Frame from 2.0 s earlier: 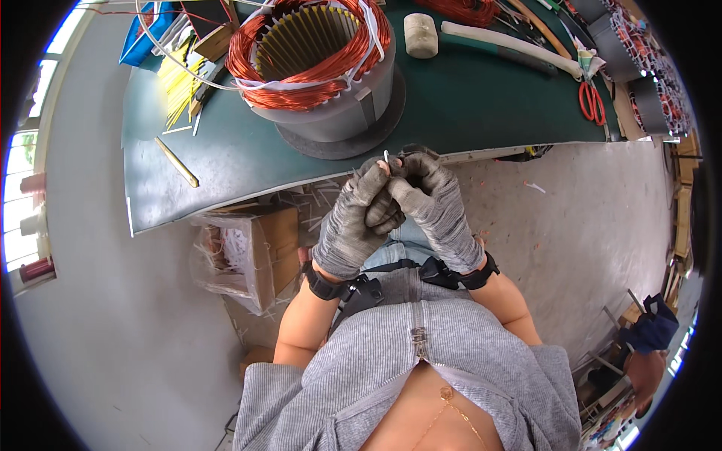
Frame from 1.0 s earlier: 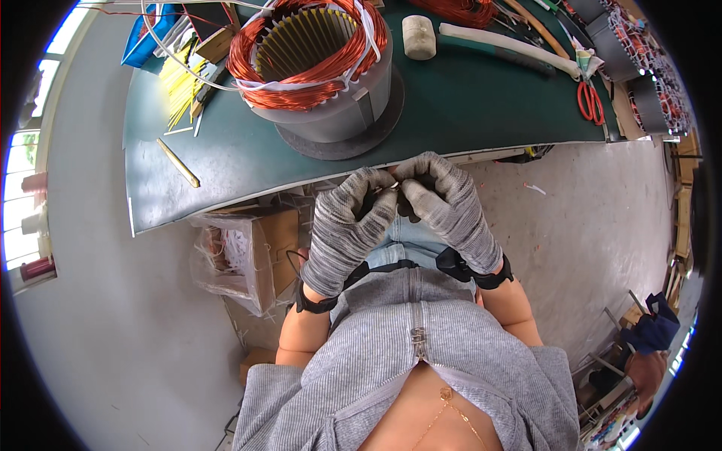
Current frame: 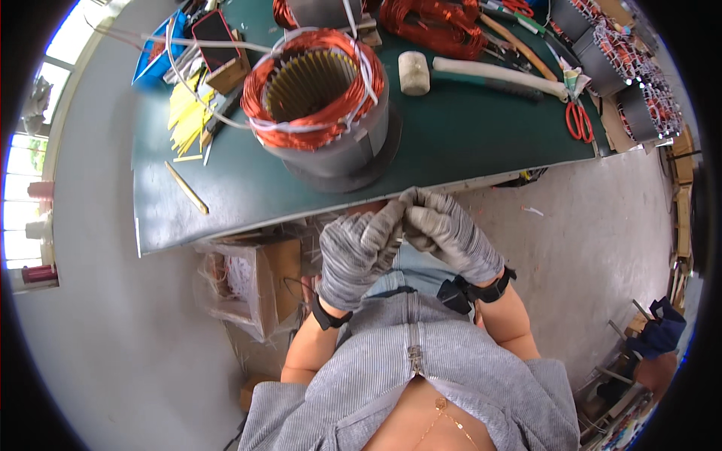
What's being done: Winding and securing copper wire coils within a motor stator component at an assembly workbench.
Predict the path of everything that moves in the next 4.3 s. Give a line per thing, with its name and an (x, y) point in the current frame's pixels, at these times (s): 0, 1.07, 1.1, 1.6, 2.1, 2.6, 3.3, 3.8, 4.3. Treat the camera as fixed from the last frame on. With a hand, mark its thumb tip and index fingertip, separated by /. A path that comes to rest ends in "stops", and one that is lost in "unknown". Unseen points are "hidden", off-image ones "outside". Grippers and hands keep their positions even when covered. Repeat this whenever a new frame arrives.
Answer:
white lacing cord with needle: (402, 203) (289, 236) (291, 236) (258, 241) (275, 265) (295, 255) (290, 249) (283, 251) (289, 246)
lighter with red button: hidden hidden hidden hidden hidden hidden (310, 221) (307, 230) (302, 249)
left hand: (393, 227)/(397, 210) (256, 224)/(260, 213) (256, 225)/(260, 214) (216, 245)/(219, 239) (233, 262)/(234, 256) (257, 246)/(259, 244) (284, 253)/(287, 224) (279, 255)/(276, 250) (291, 254)/(283, 250)
right hand: (412, 212)/(404, 218) (503, 57)/(499, 48) (504, 59)/(500, 48) (513, 43)/(511, 41) (510, 51)/(514, 48) (509, 64)/(515, 55) (300, 245)/(295, 239) (300, 212)/(314, 248) (301, 228)/(308, 252)

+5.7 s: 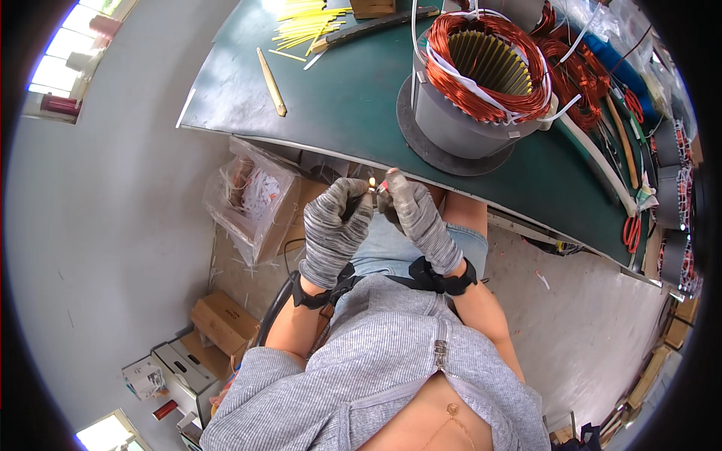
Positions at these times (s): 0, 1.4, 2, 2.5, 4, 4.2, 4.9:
white lacing cord with needle: (372, 187) (395, 186) (396, 185) (402, 187) (290, 207) (289, 212) (306, 198)
lighter with red button: (384, 194) (413, 194) (408, 195) (422, 197) (309, 212) (308, 211) (324, 205)
left hand: (368, 196)/(368, 191) (387, 193)/(390, 183) (388, 194)/(394, 187) (398, 191)/(403, 189) (288, 217)/(290, 204) (286, 219)/(288, 207) (304, 210)/(307, 199)
right hand: (388, 191)/(379, 192) (422, 177)/(411, 205) (419, 179)/(402, 196) (425, 180)/(414, 200) (309, 188)/(311, 220) (310, 192)/(310, 216) (320, 194)/(318, 215)

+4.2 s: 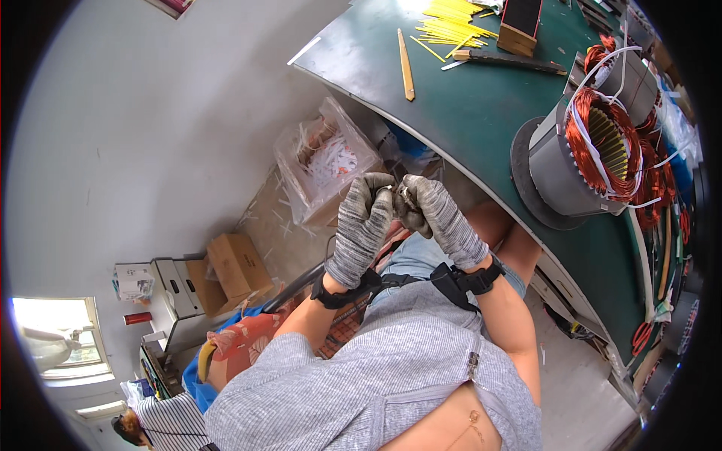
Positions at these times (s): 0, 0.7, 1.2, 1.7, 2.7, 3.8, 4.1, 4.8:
white lacing cord with needle: (388, 188) (410, 183) (416, 185) (423, 190) (407, 197) (428, 169) (433, 162) (510, 251)
lighter with red button: (405, 196) (422, 197) (431, 200) (431, 202) (463, 219) hidden hidden hidden
left hand: (383, 194)/(389, 184) (405, 193)/(410, 185) (410, 193)/(416, 186) (416, 198)/(424, 192) (333, 157)/(344, 142) (457, 118)/(462, 109) (446, 97)/(438, 68) (504, 153)/(510, 131)
right hand: (416, 179)/(404, 202) (423, 185)/(411, 204) (431, 185)/(420, 206) (424, 213)/(422, 197) (460, 226)/(462, 223) (616, 286)/(620, 280) (625, 281)/(634, 274) (567, 250)/(570, 237)

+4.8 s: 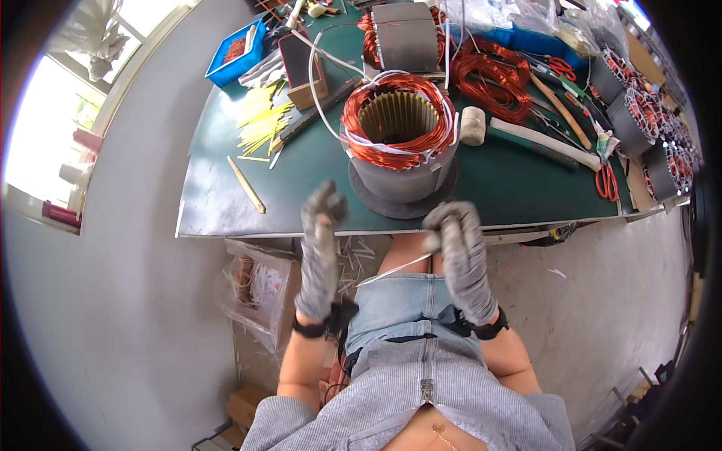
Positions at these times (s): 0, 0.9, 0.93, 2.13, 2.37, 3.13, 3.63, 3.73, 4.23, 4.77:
grey stator with copper windings: (399, 135) (396, 125) (398, 126) (409, 139) (418, 146) (401, 133) (407, 131) (405, 130) (410, 101) (407, 111)
white lacing cord with needle: (395, 271) (431, 238) (433, 238) hidden hidden hidden hidden hidden (390, 130) (437, 172)
left hand: (320, 215)/(327, 184) (397, 173)/(404, 148) (396, 173)/(404, 151) (377, 149)/(386, 137) (398, 168)/(402, 144) (382, 158)/(366, 141) (381, 153)/(374, 140) (385, 155)/(377, 140) (396, 148)/(388, 127) (396, 133)/(384, 101)
right hand: (444, 223)/(436, 213) (404, 181)/(416, 157) (408, 180)/(418, 158) (451, 169)/(455, 156) (445, 174)/(454, 148) (388, 165)/(420, 109) (397, 159)/(426, 110) (401, 156)/(420, 116) (406, 137)/(417, 115) (416, 130)/(421, 120)

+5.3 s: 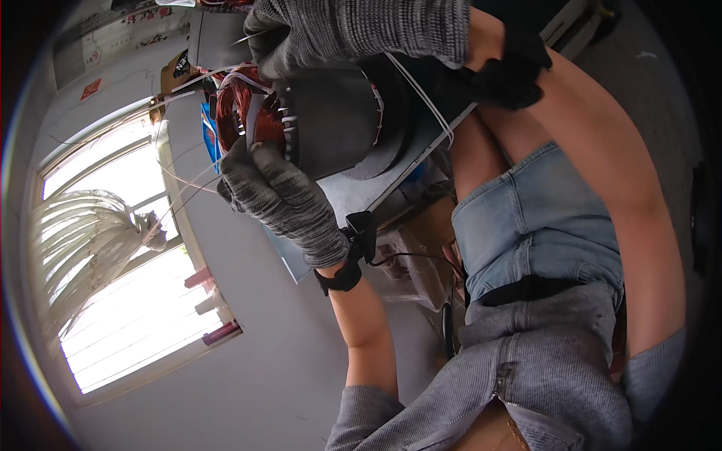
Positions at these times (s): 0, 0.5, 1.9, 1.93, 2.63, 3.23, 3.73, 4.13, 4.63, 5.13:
grey stator with copper windings: (296, 118) (284, 114) (271, 133) (266, 137) (287, 122) (290, 114) (301, 111) (311, 94) (308, 100) (315, 90)
white lacing cord with needle: (423, 99) (413, 106) (412, 156) (416, 152) (442, 139) (407, 176) (443, 147) (453, 139) (452, 130) (459, 126)
dark round turntable base: (386, 130) (386, 130) (394, 136) (394, 130) (394, 130) (394, 130) (383, 146) (394, 132) (398, 119) (404, 112)
left hand: (258, 152)/(241, 141) (277, 120)/(253, 119) (275, 184)/(250, 176) (272, 189)/(246, 181) (282, 157)/(269, 133) (307, 148)/(267, 128) (341, 136)/(271, 159) (327, 160)/(306, 149) (393, 135)/(331, 150) (364, 138)/(334, 146)
right hand: (264, 126)/(236, 104) (282, 78)/(287, 48) (309, 101)/(306, 91) (309, 87)/(309, 77) (388, 58)/(385, 63) (366, 37)/(342, 24) (399, 120)/(368, 87) (390, 53)/(371, 40) (381, 53)/(361, 44) (384, 49)/(361, 39)

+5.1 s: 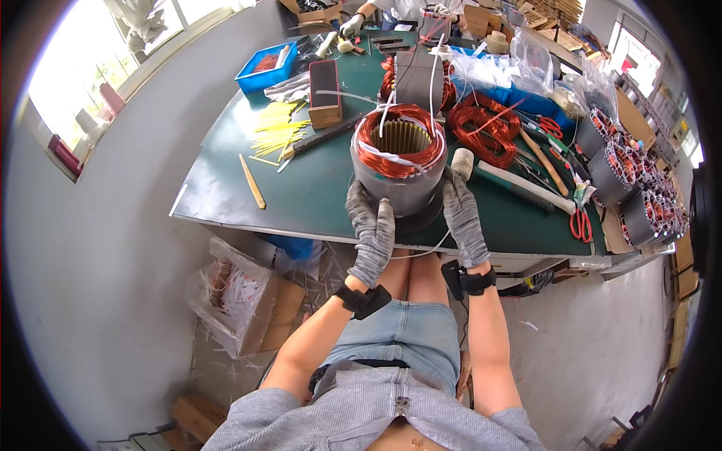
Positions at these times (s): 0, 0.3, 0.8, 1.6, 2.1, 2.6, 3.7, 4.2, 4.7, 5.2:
grey stator with copper windings: (399, 158) (393, 156) (403, 152) (410, 154) (410, 154) (414, 153) (394, 145) (407, 141) (396, 150) (398, 153)
white lacing cord with needle: (426, 250) (409, 248) (436, 238) (440, 232) (438, 233) (443, 224) hidden (413, 202) (426, 269) (455, 222)
left hand: (375, 203)/(352, 184) (345, 184)/(353, 161) (396, 173)/(406, 153) (424, 122)/(427, 110) (400, 139)/(399, 139) (413, 157)/(419, 134) (390, 173)/(397, 152) (408, 164)/(407, 113) (401, 166)/(406, 145) (401, 161)/(397, 140)
right hand: (446, 189)/(442, 173) (439, 181)/(432, 169) (476, 158)/(467, 156) (461, 157)/(454, 157) (460, 160)/(453, 155) (460, 145)/(453, 146) (403, 192)/(412, 151) (435, 171)/(432, 145) (523, 359)/(526, 345) (476, 248)/(480, 246)

